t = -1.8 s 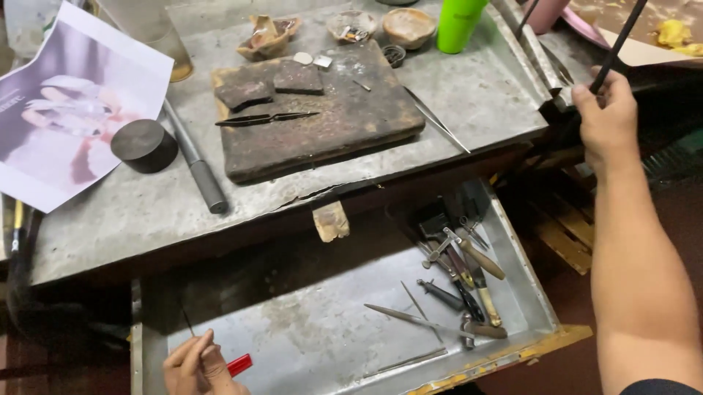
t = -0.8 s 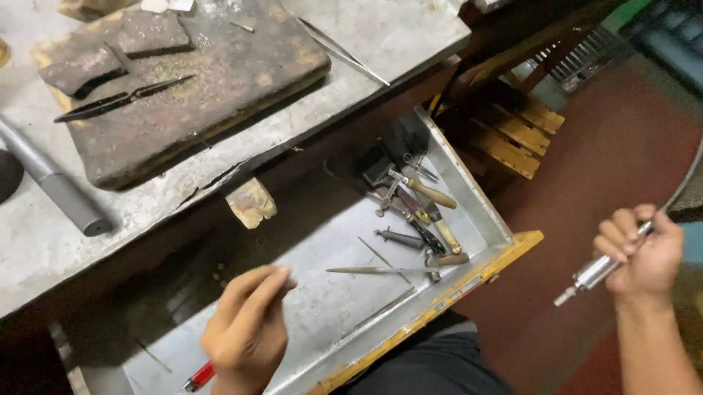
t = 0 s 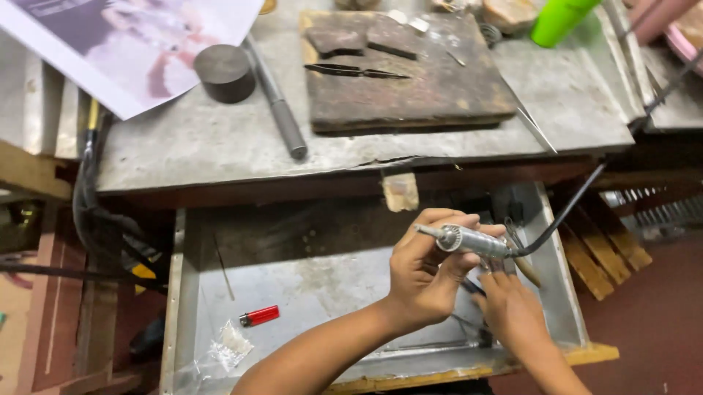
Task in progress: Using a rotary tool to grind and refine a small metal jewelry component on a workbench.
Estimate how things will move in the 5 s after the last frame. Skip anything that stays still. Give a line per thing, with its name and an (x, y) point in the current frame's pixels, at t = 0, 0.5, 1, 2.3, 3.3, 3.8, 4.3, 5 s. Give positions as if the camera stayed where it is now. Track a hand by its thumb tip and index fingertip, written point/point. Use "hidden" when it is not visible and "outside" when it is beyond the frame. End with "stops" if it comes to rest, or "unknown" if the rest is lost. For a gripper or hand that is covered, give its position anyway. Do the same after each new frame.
silver rotary tool handpiece: (472, 240) (454, 224) (465, 231) (487, 244) (498, 249) (525, 271) (501, 269) (506, 260)
black-handled chuck key: (473, 287) (568, 274) (545, 248) (524, 270) (541, 256) (580, 294) (551, 294) (560, 290)
thick gray sanding bit: (426, 230) (413, 214) (429, 215) (474, 256) (479, 241) hidden hidden hidden
thin metal burr bit: hidden hidden hidden hidden hidden hidden (465, 236) (479, 241)
left hand: (470, 254)/(476, 222) (434, 234)/(461, 206) (462, 235)/(465, 205) (462, 238)/(484, 233) (492, 254)/(491, 219) (408, 213)/(425, 209) (447, 224)/(448, 219) (500, 267)/(463, 183)
right hand: (476, 299)/(487, 288) (551, 286)/(544, 267) (525, 259)/(547, 233) (512, 285)/(536, 259) (499, 274)/(521, 262) (525, 283)/(553, 296) (487, 278)/(530, 300) (500, 280)/(536, 294)

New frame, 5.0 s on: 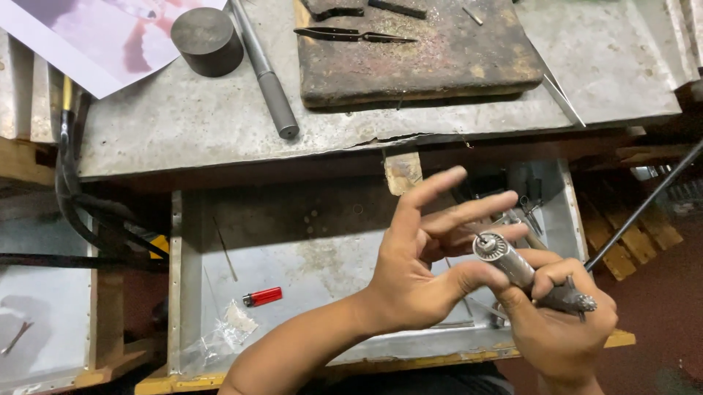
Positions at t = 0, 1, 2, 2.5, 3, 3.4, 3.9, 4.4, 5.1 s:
silver rotary tool handpiece: (510, 261) (477, 240) (479, 243) (498, 255) (509, 269) (496, 281) (493, 333) (495, 311) (491, 217)
black-handled chuck key: (567, 298) (576, 264) (541, 266) (583, 292) (585, 296) (517, 308) (466, 317) stops
small silver jewelry ring: (358, 208) (358, 208) (358, 208) (358, 208) (358, 208) hidden hidden hidden (384, 155)
thin metal burr bit: (481, 238) (463, 235) (470, 241) hidden hidden hidden (466, 368) (427, 302) (425, 189)
left hand: (498, 279)/(464, 179) (468, 246)/(465, 225) (474, 250)/(470, 234) (498, 264)/(504, 248) (477, 284)/(525, 265) (501, 293)/(507, 271) (376, 223)/(373, 227) (343, 235)/(351, 234) (389, 174)/(392, 170)
right hand: (501, 282)/(539, 301) (533, 258)/(534, 247) (542, 281)/(556, 271) (552, 300)/(577, 285) (556, 300)/(570, 281) (471, 326)/(483, 321) (503, 349)/(487, 324) (477, 317)/(461, 299) (444, 215)/(466, 197)

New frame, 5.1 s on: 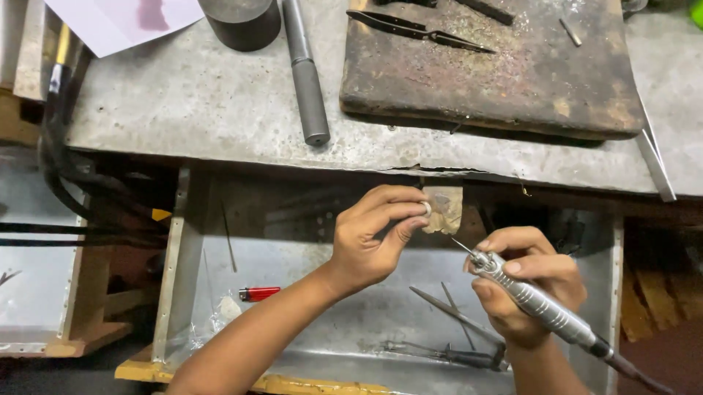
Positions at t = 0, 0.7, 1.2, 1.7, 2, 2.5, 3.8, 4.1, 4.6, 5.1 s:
silver rotary tool handpiece: (538, 304) (503, 273) (503, 274) (522, 266) (505, 271) (494, 269) stops
small silver jewelry ring: (425, 207) (414, 196) (416, 196) (421, 193) (417, 192) (411, 187) stops
thin metal burr bit: (461, 245) (447, 232) (446, 232) (466, 227) (448, 232) (438, 231) stops
left hand: (423, 219)/(426, 213) (427, 226)/(415, 215) (422, 225)/(416, 208) (420, 221)/(419, 212) (418, 219)/(417, 208) stops
right hand: (478, 283)/(511, 270) (465, 262)/(486, 239) (461, 263)/(484, 239) (480, 259)/(506, 237) (456, 265)/(484, 236) (447, 264)/(473, 237) stops

